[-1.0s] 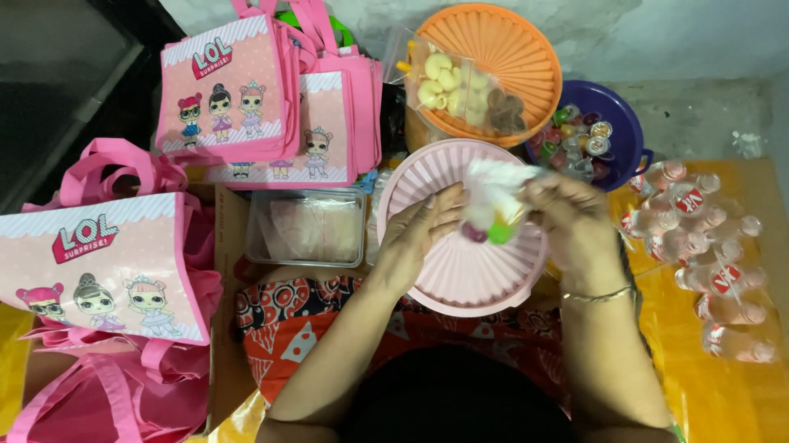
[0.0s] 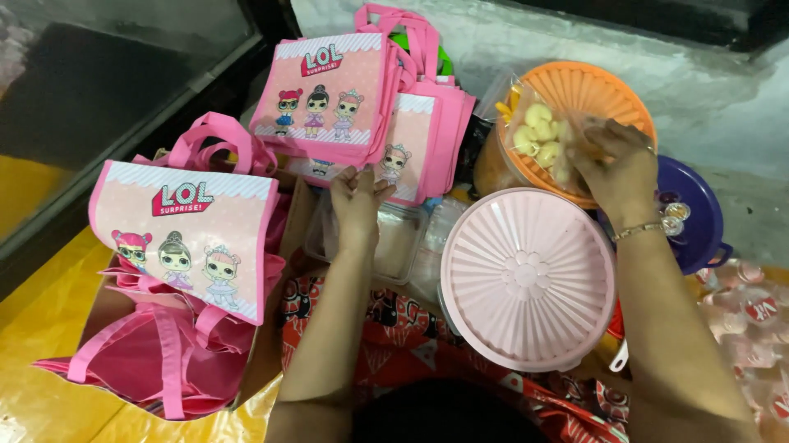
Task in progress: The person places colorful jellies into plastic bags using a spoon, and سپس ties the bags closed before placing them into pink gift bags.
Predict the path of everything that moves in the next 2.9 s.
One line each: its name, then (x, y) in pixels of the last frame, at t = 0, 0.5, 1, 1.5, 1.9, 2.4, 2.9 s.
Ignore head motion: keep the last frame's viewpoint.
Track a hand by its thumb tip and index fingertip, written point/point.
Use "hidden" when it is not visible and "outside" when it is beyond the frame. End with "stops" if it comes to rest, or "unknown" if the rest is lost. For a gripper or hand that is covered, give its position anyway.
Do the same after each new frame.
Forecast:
pink LOL gift bag: (323, 94) (323, 94) (320, 93) (325, 122) (325, 122) (355, 118) (519, 280)
pink LOL gift bag: hidden hidden hidden (415, 133) (417, 154) stops
left hand: (366, 171)/(358, 170) (356, 149)/(366, 153) (365, 149)/(366, 152) (439, 182)/(428, 172) (371, 169)/(369, 187) (379, 155)/(375, 165) (525, 387)/(535, 336)
right hand: (574, 157)/(588, 138) (609, 163)/(612, 153) (610, 202)/(611, 191) (547, 208)/(548, 199) (508, 223)/(502, 213) (517, 231)/(511, 220) (590, 272)/(591, 244)

